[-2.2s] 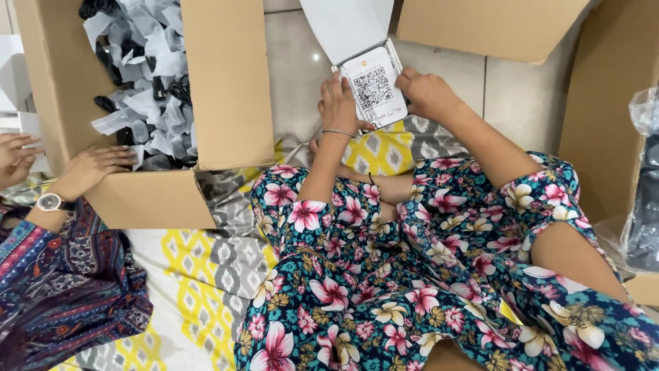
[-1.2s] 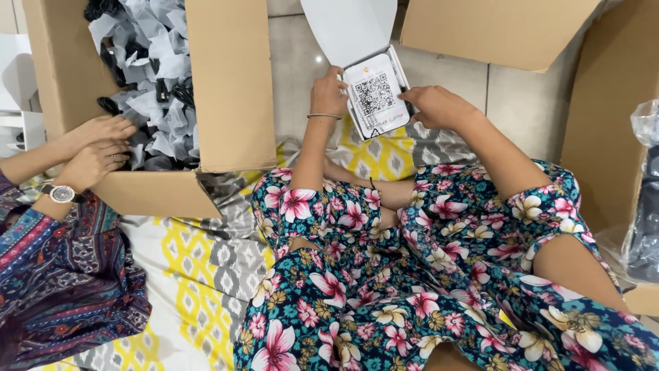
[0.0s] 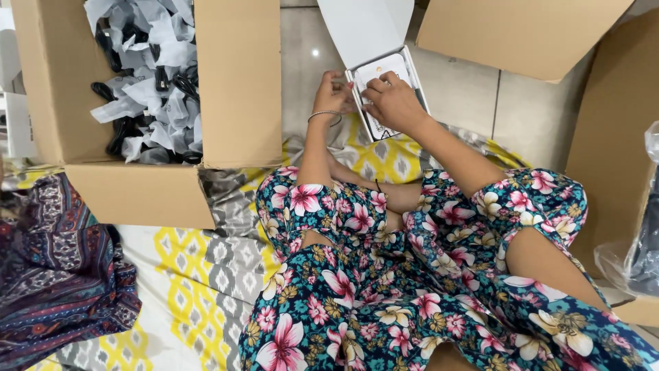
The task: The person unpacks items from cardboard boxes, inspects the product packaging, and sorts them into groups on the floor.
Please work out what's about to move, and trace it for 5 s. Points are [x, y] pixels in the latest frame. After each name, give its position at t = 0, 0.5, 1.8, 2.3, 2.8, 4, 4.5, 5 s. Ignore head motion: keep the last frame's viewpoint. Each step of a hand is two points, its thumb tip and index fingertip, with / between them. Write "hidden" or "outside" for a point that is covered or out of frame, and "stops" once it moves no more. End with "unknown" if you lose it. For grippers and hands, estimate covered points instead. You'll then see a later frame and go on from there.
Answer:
small white product box with hinged lid: [382, 83] [386, 84] [376, 55] [376, 55] [376, 55] [369, 82] [375, 93] [375, 93]
white-faced device with QR code: [386, 95] [389, 95] [389, 64] [389, 64] [389, 64] hidden hidden hidden
white QR code leaflet: hidden hidden hidden outside outside [373, 95] [379, 107] [378, 109]
left hand: [352, 87]/[342, 76] [315, 68]/[316, 72] outside outside outside [361, 94]/[345, 105] [362, 107]/[345, 107] [316, 49]/[323, 56]
right hand: [364, 111]/[363, 96] [368, 109]/[368, 93] outside outside unknown

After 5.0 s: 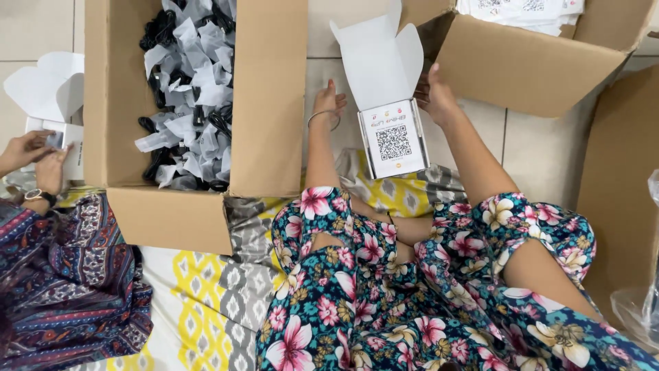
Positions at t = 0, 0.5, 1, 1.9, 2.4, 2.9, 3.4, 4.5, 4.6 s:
small white product box with hinged lid: [390, 126] [391, 120] [392, 111] [387, 118] [390, 122] [383, 135] [383, 120] [387, 114] [387, 114]
left hand: [337, 85]/[342, 92] [346, 103]/[359, 87] [349, 84]/[357, 84] [357, 88]/[362, 95] [356, 96]/[356, 97] [360, 123]/[345, 114] [346, 94]/[347, 114] [359, 103]/[349, 87] [356, 101]/[349, 90]
right hand: [431, 66]/[413, 77] [427, 60]/[407, 74] [417, 61]/[398, 77] [405, 76]/[391, 82] [397, 83]/[389, 84] [393, 130]/[394, 107] [422, 96]/[411, 104] [417, 70]/[408, 78] [416, 73]/[408, 80]

